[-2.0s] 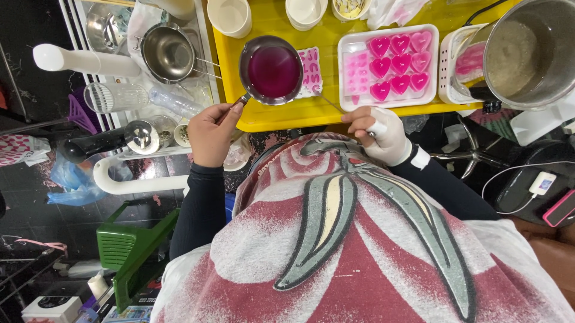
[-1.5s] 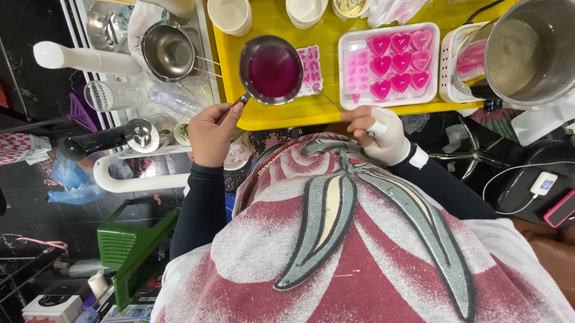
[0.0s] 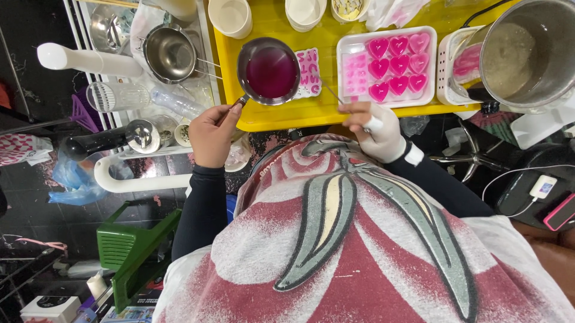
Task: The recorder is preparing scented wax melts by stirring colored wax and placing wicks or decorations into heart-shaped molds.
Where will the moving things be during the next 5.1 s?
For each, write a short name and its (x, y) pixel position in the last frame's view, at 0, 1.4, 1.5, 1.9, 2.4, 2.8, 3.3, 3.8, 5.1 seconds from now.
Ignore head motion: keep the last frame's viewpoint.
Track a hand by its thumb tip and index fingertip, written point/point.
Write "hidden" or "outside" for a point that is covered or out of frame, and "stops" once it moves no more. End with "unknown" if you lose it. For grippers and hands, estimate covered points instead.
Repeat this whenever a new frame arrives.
thin metal stirring rod: (340, 100) (339, 109) (342, 110) (348, 73) (351, 69) (350, 87) (352, 91) (351, 75) (356, 86)
right hand: (349, 124)/(349, 124) (351, 127)/(352, 129) (356, 129)/(355, 128) (402, 75)/(387, 83) (407, 64)/(388, 71) (405, 82)/(389, 89) (408, 87)/(391, 94) (397, 72)/(382, 81) (404, 84)/(388, 91)

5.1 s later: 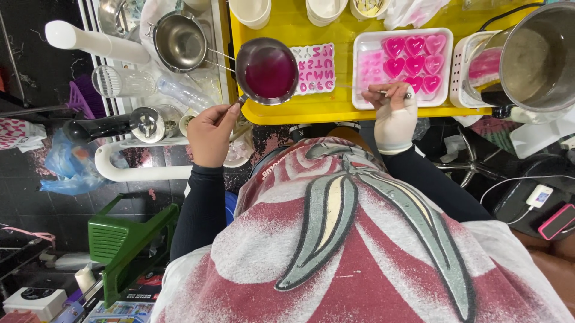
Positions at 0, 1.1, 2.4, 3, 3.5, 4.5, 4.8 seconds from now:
small metal pouring pot of magenta wax: (267, 71) (262, 68) (264, 65) (273, 62) (278, 60) (278, 56) (278, 55)
thin metal stirring rod: (358, 88) (355, 75) (342, 84) (335, 89) (335, 93) (331, 97) (331, 95)
left hand: (235, 107)/(234, 108) (231, 106)/(232, 107) (233, 101)/(233, 101) (238, 93)/(237, 91) (244, 90)/(241, 87) (243, 87)/(238, 80) (242, 87)/(238, 79)
right hand: (406, 88)/(390, 94) (403, 79)/(389, 86) (386, 88)/(373, 95) (373, 92)/(363, 97) (380, 98)/(370, 103) (374, 102)/(364, 107) (375, 101)/(365, 107)

